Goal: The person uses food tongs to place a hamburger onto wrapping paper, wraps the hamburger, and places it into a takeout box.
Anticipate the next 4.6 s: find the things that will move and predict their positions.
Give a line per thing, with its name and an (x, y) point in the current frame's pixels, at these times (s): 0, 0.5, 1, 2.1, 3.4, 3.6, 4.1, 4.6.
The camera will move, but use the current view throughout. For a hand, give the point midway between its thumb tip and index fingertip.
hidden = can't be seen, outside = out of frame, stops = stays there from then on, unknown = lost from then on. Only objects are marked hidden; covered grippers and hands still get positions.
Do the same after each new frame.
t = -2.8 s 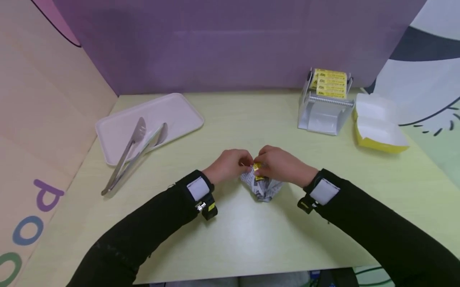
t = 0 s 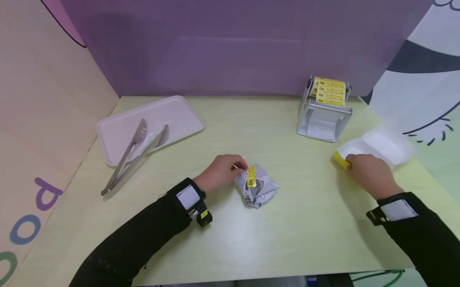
paper-wrapped hamburger: (257, 187) (238, 184) (206, 184) (201, 184) (269, 165) (273, 167) (266, 180) (258, 181)
yellow and white takeout box: (374, 151) (331, 164) (276, 165) (263, 163) stops
left hand: (246, 171) (228, 166) (196, 166) (205, 178) (259, 153) (254, 150) (254, 169) (247, 175)
right hand: (349, 169) (308, 193) (280, 206) (269, 206) (276, 167) (281, 170) (274, 181) (266, 184)

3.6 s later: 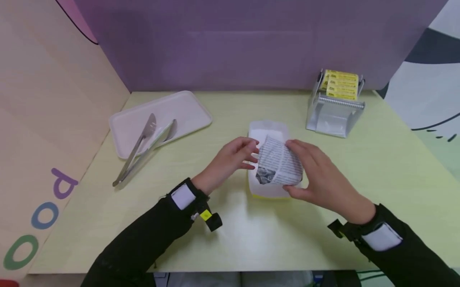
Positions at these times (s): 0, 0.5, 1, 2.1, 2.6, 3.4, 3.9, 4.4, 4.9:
paper-wrapped hamburger: (278, 163) (272, 176) (263, 177) (254, 174) (254, 174) (254, 174) (254, 174) hidden hidden
yellow and white takeout box: (269, 158) (269, 158) (269, 158) (255, 158) (254, 158) (257, 158) (259, 164) stops
left hand: (260, 147) (261, 166) (253, 172) (236, 157) (241, 160) (239, 151) (236, 156) (236, 163) (235, 163)
right hand: (287, 167) (281, 177) (273, 181) (281, 155) (276, 155) (278, 153) (276, 159) (277, 164) (276, 168)

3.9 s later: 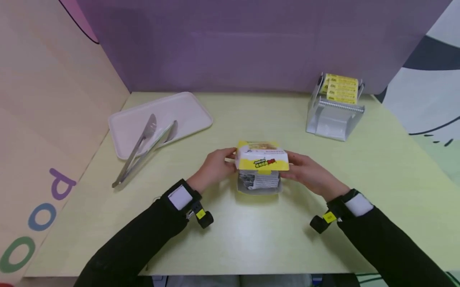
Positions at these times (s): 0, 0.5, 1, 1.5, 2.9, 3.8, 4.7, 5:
left hand: (237, 158) (237, 165) (236, 165) (235, 175) (245, 155) (246, 158) (254, 149) (256, 153)
right hand: (278, 161) (278, 166) (278, 170) (286, 178) (279, 159) stops

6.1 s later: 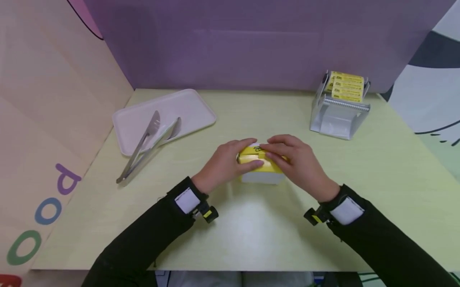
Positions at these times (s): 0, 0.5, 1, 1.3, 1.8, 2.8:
left hand: (261, 152) (260, 150) (265, 152) (264, 157) (242, 142) (248, 155)
right hand: (266, 151) (267, 152) (268, 161) (268, 162) (293, 150) (282, 156)

